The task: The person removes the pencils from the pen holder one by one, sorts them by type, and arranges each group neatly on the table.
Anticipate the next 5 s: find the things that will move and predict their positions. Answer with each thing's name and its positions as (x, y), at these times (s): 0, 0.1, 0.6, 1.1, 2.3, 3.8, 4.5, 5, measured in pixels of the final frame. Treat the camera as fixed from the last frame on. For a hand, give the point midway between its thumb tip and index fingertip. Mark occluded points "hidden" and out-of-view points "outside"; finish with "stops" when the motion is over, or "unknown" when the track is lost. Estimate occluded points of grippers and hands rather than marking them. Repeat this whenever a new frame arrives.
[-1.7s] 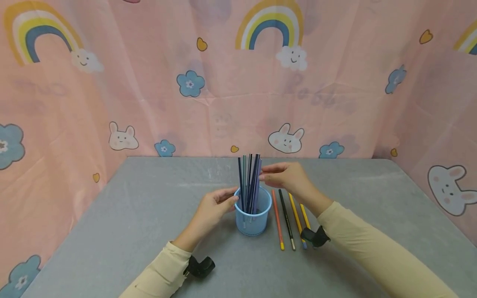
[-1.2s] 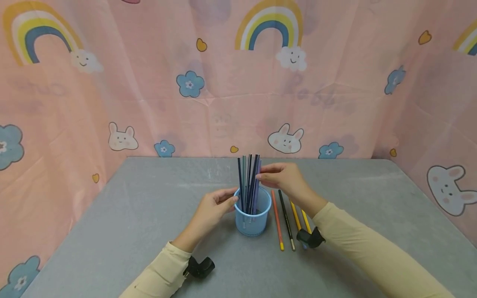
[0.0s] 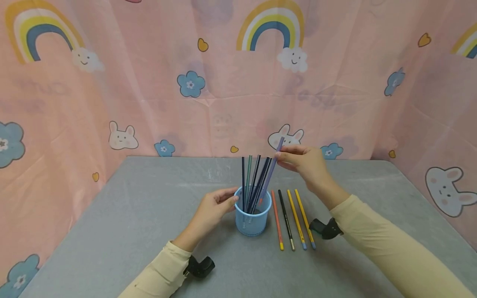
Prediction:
purple pencil: (271, 171) (273, 168) (288, 160) (308, 173) (317, 210) (302, 195) stops
right hand: (283, 152) (284, 150) (297, 141) (313, 152) (316, 187) (310, 186) (290, 192) (279, 197)

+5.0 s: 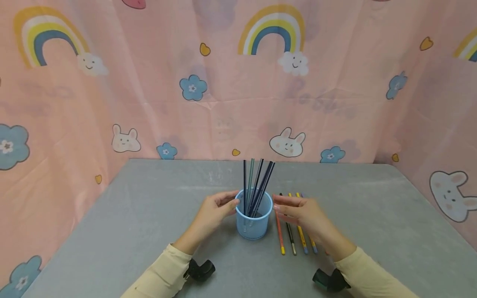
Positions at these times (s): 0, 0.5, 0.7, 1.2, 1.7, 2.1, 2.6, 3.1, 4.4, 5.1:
dark striped pencil: (244, 189) (244, 189) (244, 189) (244, 189) (244, 189) (244, 189) (245, 188) (244, 188) (215, 176) (217, 203)
left hand: (247, 196) (247, 196) (247, 195) (245, 194) (247, 175) (251, 173) (253, 171) (252, 171) (223, 149) (230, 174)

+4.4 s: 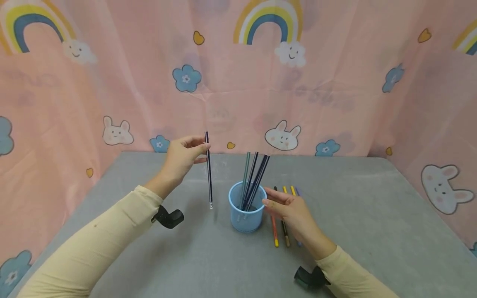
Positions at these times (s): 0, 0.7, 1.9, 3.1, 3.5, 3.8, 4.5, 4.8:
dark striped pencil: (209, 171) (212, 198) (215, 206) (213, 209) stops
left hand: (217, 143) (225, 169) (226, 181) (224, 185) (224, 184) (227, 175) (242, 165) (250, 164)

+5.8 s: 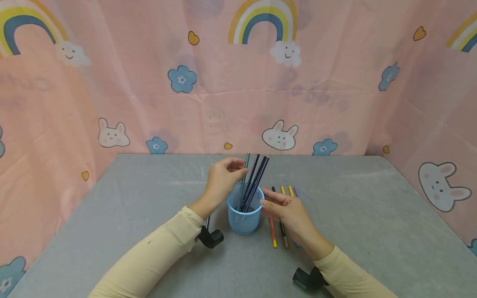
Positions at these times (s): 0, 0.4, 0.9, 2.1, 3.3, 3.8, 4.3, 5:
green striped pencil: (244, 182) (241, 178) (231, 164) (205, 191) (198, 206) (196, 208) (200, 187) (200, 187)
left hand: (254, 166) (250, 159) (236, 140) (218, 166) (211, 186) (210, 185) (233, 168) (260, 169)

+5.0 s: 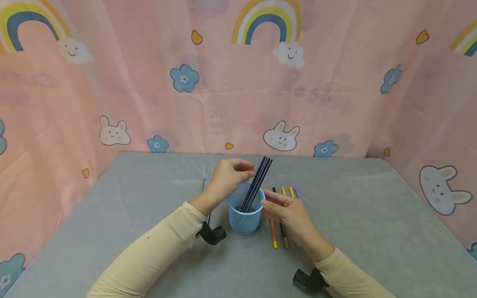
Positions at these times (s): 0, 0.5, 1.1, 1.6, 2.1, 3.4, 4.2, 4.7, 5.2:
dark striped pencil: (253, 184) (253, 184) (250, 180) (239, 166) (229, 158) (193, 191) (186, 207) (186, 207) (192, 201)
left hand: (262, 170) (266, 171) (262, 165) (250, 149) (239, 138) (208, 169) (201, 187) (200, 189) (205, 176)

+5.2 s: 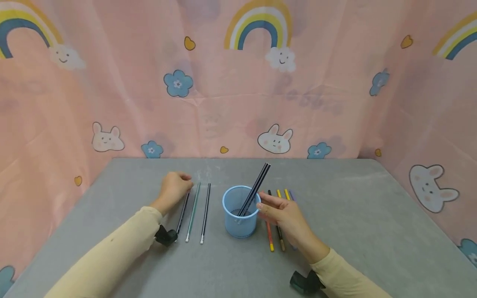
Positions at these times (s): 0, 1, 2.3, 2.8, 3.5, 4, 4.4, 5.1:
dark striped pencil: (252, 190) (252, 190) (252, 189) (237, 171) (207, 161) (194, 183) (181, 196) (171, 210)
left hand: (200, 180) (252, 170) (265, 174) (248, 151) (215, 138) (206, 159) (196, 173) (186, 187)

